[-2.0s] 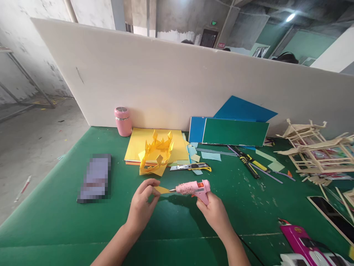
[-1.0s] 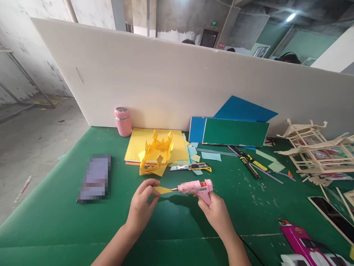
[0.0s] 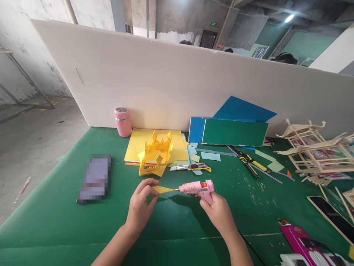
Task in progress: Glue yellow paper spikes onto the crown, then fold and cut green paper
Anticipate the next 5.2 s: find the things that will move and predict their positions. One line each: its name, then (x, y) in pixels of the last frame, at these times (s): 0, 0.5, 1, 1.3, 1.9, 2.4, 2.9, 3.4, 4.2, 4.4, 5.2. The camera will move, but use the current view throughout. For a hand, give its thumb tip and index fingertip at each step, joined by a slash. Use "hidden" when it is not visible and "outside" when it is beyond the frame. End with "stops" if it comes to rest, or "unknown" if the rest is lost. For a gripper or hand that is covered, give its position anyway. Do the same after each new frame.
pink hot glue gun: (200, 188) (204, 185) (206, 182) (206, 183) stops
small yellow paper spike: (163, 189) (163, 189) (165, 189) (166, 189) (161, 200) (148, 179) (159, 178) (169, 165) (162, 168) (161, 167) (159, 168)
left hand: (153, 190)/(156, 198) (153, 191)/(156, 198) (156, 190)/(158, 195) (156, 189)/(159, 191) (155, 198)/(162, 205) (136, 179)/(132, 177) (148, 177)/(149, 177) (148, 176)/(150, 170) stops
right hand: (202, 196)/(201, 200) (198, 194)/(203, 193) (205, 186)/(212, 192) (209, 187)/(215, 192) (158, 196)/(159, 202) (148, 177)/(147, 181) (157, 175)/(155, 173) (169, 167)/(169, 166) (162, 169)/(165, 174) (160, 169)/(165, 173) (155, 172)/(160, 171)

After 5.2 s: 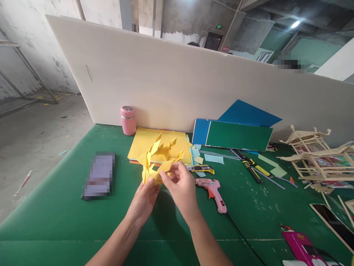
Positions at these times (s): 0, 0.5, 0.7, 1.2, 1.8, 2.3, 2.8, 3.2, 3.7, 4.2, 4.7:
yellow paper crown: (161, 159) (161, 159) (161, 159) (161, 159) (162, 160) (162, 160) (161, 158) (161, 143) (163, 143) (160, 143) (160, 143)
long translucent glue stick: hidden hidden hidden hidden hidden hidden hidden hidden (207, 153) (210, 153) (225, 175)
left hand: (153, 175)/(154, 171) (154, 177)/(156, 172) (155, 177)/(156, 173) (155, 177)/(156, 173) (155, 177)/(155, 172) (155, 177)/(155, 171) (153, 175)/(154, 166) (152, 156)/(151, 151) (155, 162)/(155, 156) (202, 205)/(200, 210) (212, 206)/(209, 198)
right hand: (160, 171)/(165, 170) (157, 174)/(164, 166) (157, 175)/(160, 172) (157, 176)/(159, 178) (157, 176)/(155, 175) (158, 176)/(155, 175) (156, 179)/(160, 161) (221, 141)/(214, 138) (217, 157)/(211, 155) (222, 155)/(215, 154) (220, 180)/(224, 187)

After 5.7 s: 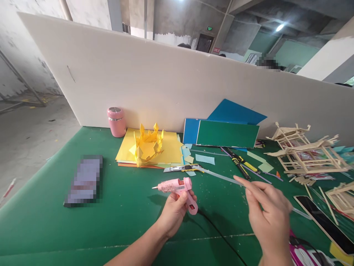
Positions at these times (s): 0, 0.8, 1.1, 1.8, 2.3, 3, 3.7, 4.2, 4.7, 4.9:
pink hot glue gun: (178, 186) (176, 186) (177, 185) (180, 186) (181, 186) (181, 187) (194, 179) (201, 170) (206, 159) (209, 161)
long translucent glue stick: (249, 186) (256, 194) (242, 195) (243, 197) (237, 200) (240, 199) (235, 198) (242, 186) (244, 167) (246, 179)
left hand: (186, 190)/(189, 191) (184, 190)/(186, 194) (186, 192)/(186, 196) (192, 195)/(188, 200) (193, 196)/(188, 202) (194, 196)/(189, 202) (201, 186)/(200, 182) (181, 195)/(174, 201) (153, 179)/(148, 187) (142, 169)/(137, 176)
right hand: (248, 188)/(233, 179) (238, 194)/(230, 186) (229, 194)/(219, 188) (219, 194)/(213, 193) (219, 194)/(213, 195) (214, 193)/(213, 195) (191, 197)/(192, 193) (206, 182)/(203, 185) (210, 172)/(209, 178) (212, 173)/(209, 180)

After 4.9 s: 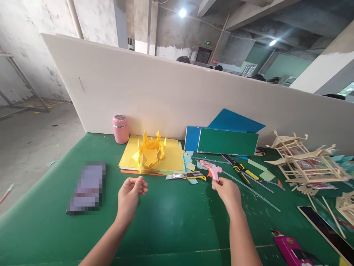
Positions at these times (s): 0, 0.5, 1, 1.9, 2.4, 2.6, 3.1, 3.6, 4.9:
yellow paper crown: (150, 152) (150, 152) (150, 155) (153, 160) (156, 159) (155, 160) (144, 162) (149, 167) (152, 147)
left hand: (147, 176)/(141, 183) (142, 176)/(135, 184) (138, 176)/(134, 187) (148, 171)/(139, 164) (134, 161)/(141, 162) (129, 166)/(134, 161) (135, 170)/(129, 169) (127, 169)/(125, 168) (140, 159)/(132, 152)
right hand: (215, 181)/(212, 188) (211, 180)/(214, 178) (156, 170)/(156, 161) (167, 170)/(166, 168) (165, 172)/(167, 163) (167, 172)/(169, 164) (173, 165)/(172, 158) (168, 165)/(171, 164) (163, 158)/(168, 152)

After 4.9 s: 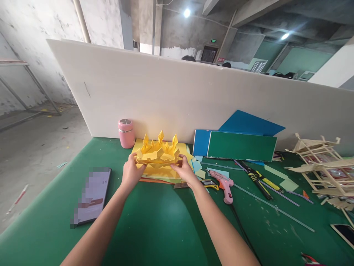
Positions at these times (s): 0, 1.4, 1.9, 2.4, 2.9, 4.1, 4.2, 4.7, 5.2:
yellow utility knife: (202, 183) (202, 183) (202, 183) (202, 183) (195, 185) (201, 188) stops
light green paper sheet: hidden hidden hidden hidden (171, 181) (177, 172) (176, 171) (182, 172) (181, 178)
left hand: (146, 164)/(138, 156) (163, 196)/(162, 204) outside outside (155, 190)/(161, 187) (158, 183)/(164, 177) (160, 183)/(166, 179) (155, 183)/(164, 181) (172, 188)/(180, 186)

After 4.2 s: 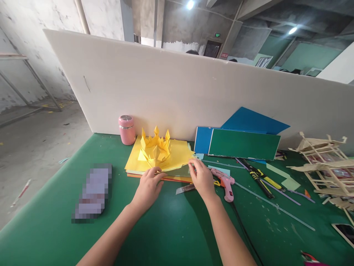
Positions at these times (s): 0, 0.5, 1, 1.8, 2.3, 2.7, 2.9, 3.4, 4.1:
light green paper sheet: (177, 168) (182, 169) (181, 175) (185, 177) (180, 208) (172, 218) (163, 221) (161, 228) (160, 231)
left hand: (161, 179)/(166, 176) (155, 180)/(165, 177) (172, 185)/(180, 183) (165, 189)/(176, 173) (147, 201)/(161, 198) (138, 220)/(148, 216) (104, 207)/(141, 220) (151, 213)/(158, 204) (140, 192)/(145, 192)
right hand: (191, 164)/(186, 163) (193, 171)/(188, 174) (190, 176)/(186, 179) (197, 195)/(185, 197) (205, 200)/(216, 180) (196, 227)/(189, 222) (190, 220)/(183, 219) (183, 212)/(186, 205) (190, 215)/(188, 210)

